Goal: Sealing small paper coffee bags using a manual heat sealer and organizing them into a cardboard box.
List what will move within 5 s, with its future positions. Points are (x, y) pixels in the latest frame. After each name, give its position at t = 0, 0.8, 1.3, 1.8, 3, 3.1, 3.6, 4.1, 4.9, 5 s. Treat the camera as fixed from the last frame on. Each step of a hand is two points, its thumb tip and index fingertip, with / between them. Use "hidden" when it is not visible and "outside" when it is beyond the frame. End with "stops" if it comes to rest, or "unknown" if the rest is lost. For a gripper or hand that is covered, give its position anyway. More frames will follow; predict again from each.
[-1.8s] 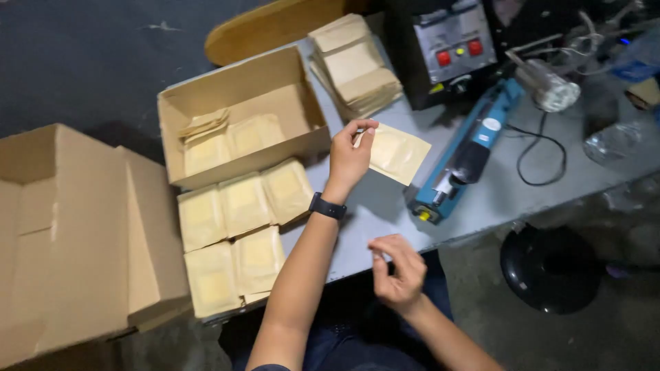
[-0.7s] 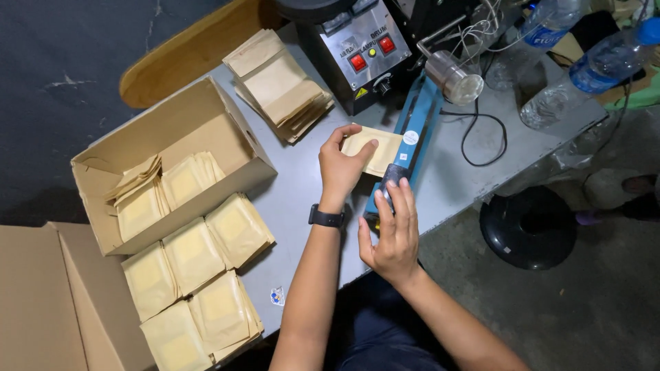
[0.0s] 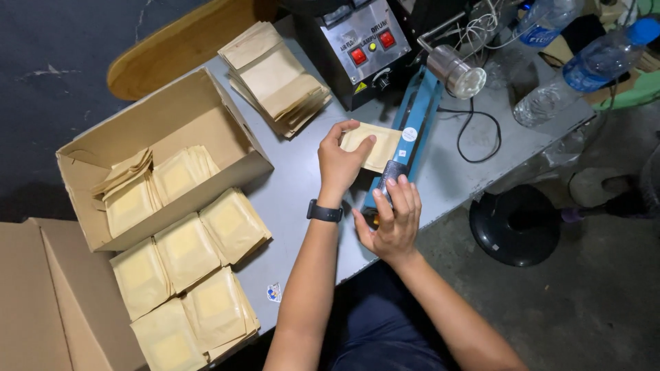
small kraft paper coffee bag: (371, 146) (375, 151) (376, 151) (376, 150) (375, 152) (375, 151) (372, 149) (360, 141) (363, 131) (362, 131)
left hand: (371, 137)/(356, 123) (362, 140)/(349, 134) (356, 138)/(350, 133) (358, 139)/(350, 133) (361, 145)/(349, 134) (362, 144)/(348, 133) (369, 150)/(348, 127) (352, 150)/(348, 138) (362, 152)/(354, 126) (354, 151)/(351, 124)

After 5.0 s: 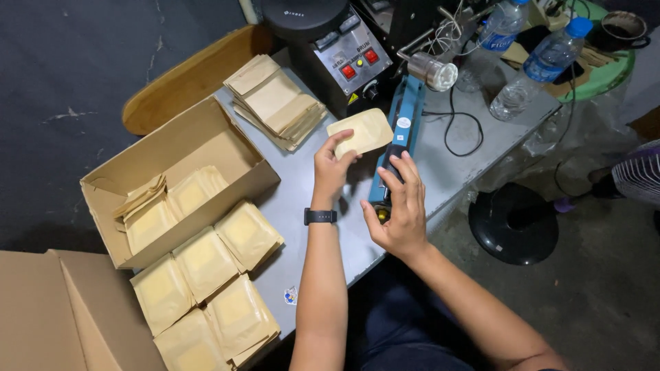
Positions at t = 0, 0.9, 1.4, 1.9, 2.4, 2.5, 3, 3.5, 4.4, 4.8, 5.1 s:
small kraft paper coffee bag: (361, 133) (371, 145) stops
left hand: (356, 152)/(350, 128) (359, 162)/(367, 133) (359, 164)/(368, 136) (359, 165)/(367, 135) (359, 163)/(359, 130) (359, 162)/(358, 127) (358, 161)/(355, 126) (356, 160)/(352, 126) (362, 160)/(357, 131) stops
right hand: (362, 199)/(379, 170) (364, 203)/(379, 176) (364, 203)/(379, 177) (364, 204)/(379, 180) stops

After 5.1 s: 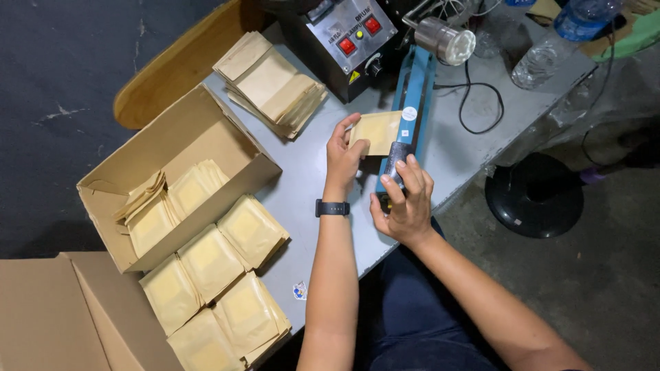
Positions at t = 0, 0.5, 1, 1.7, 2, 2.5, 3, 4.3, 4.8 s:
small kraft paper coffee bag: (375, 133) (376, 133) (377, 133) (377, 133) (377, 134) (376, 132) (351, 150) (339, 330) (333, 269)
blue heat sealer lever with black grip: (405, 133) (405, 133) (406, 133) (405, 133) (405, 132) (406, 132) (413, 131) (364, 180) (364, 180)
left hand: (366, 143)/(359, 118) (365, 143)/(359, 118) (366, 143)/(359, 118) (365, 144)/(358, 119) (365, 145)/(357, 119) (368, 138)/(354, 117) (341, 161)/(321, 148) (277, 340)/(282, 340) (261, 308)/(226, 303)
right hand: (373, 194)/(381, 176) (374, 194)/(382, 176) (374, 193)/(382, 176) (375, 193)/(382, 176) (376, 193)/(383, 176) (374, 194)/(383, 174) (384, 196)/(409, 151) (346, 302)/(349, 308) (343, 243)/(344, 252)

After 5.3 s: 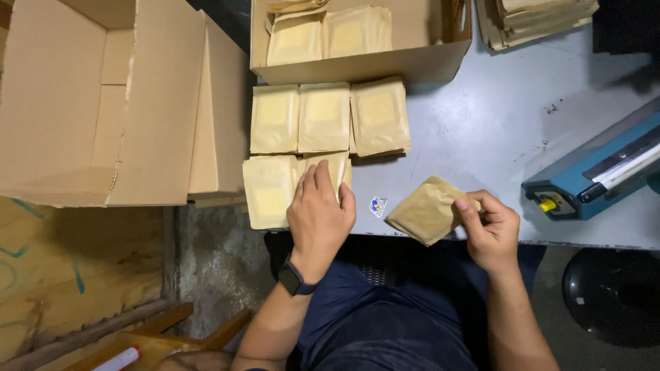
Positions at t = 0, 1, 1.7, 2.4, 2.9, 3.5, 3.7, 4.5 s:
small kraft paper coffee bag: (428, 210) (427, 212) (428, 213) (428, 213) (429, 212) (430, 209) (427, 206) (334, 191)
left hand: (342, 186)/(325, 162) (345, 187)/(321, 161) (347, 192)/(322, 157) (345, 189)/(322, 158) (350, 193)/(317, 168) (289, 198)/(243, 177) (290, 195)/(244, 175) (289, 197)/(253, 180)
right hand: (460, 198)/(454, 208) (457, 198)/(451, 208) (457, 201)/(451, 209) (461, 202)/(453, 210) (459, 201)/(452, 209) (457, 196)/(450, 202) (456, 191)/(447, 197) (352, 211)/(333, 203)

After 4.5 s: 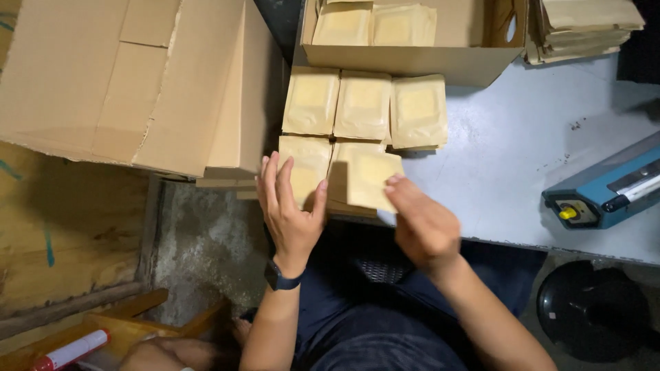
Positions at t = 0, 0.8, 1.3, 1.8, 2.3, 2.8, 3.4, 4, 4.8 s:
small kraft paper coffee bag: (374, 180) (353, 176) (349, 181) stops
small kraft paper coffee bag: (395, 28) (395, 28) (395, 28) (395, 28) (407, 36) (408, 29) (511, 130) (501, 191) (634, 134)
blue heat sealer lever with black grip: (641, 190) (641, 190) (641, 190) (641, 190) (641, 190) (641, 190) (641, 190) (641, 190) outside
left hand: (325, 182)/(292, 160) (320, 184)/(308, 164) (328, 160)/(319, 140) (410, 26)/(422, 4) (397, 56)/(410, 11) (411, 38)/(410, 10) (508, 92)/(497, 88) (492, 146)/(495, 150) outside/(641, 95)
right hand: (400, 200)/(382, 190) (349, 217)/(354, 185) (451, 199)/(467, 180) (471, 195)/(476, 192) (476, 195)/(478, 194) (475, 198)/(475, 200) (511, 195)/(500, 187) (545, 214)/(511, 227) outside

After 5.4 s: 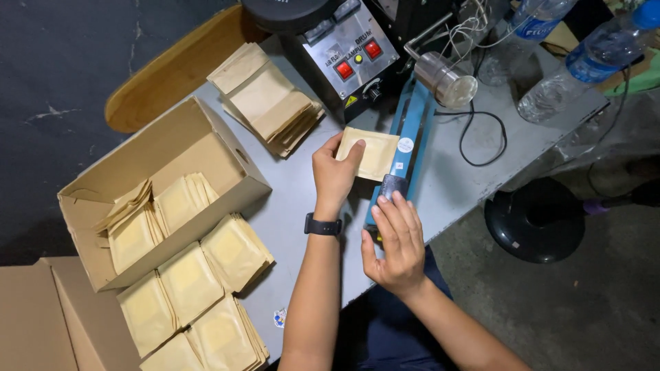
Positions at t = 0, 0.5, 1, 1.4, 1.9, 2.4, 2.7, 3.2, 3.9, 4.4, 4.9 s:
blue heat sealer lever with black grip: (399, 166) (399, 166) (401, 163) (400, 163) (400, 163) (402, 162) (404, 163) (401, 162) (405, 160) (408, 150) (403, 152)
left hand: (363, 141)/(350, 132) (362, 142)/(349, 135) (348, 148)/(346, 141) (349, 150)/(347, 142) (356, 151)/(350, 142) (356, 148)/(351, 140) (357, 147)/(350, 140) (358, 148)/(351, 139) (365, 152)/(353, 138) (346, 161)/(342, 148) (358, 168)/(361, 153)

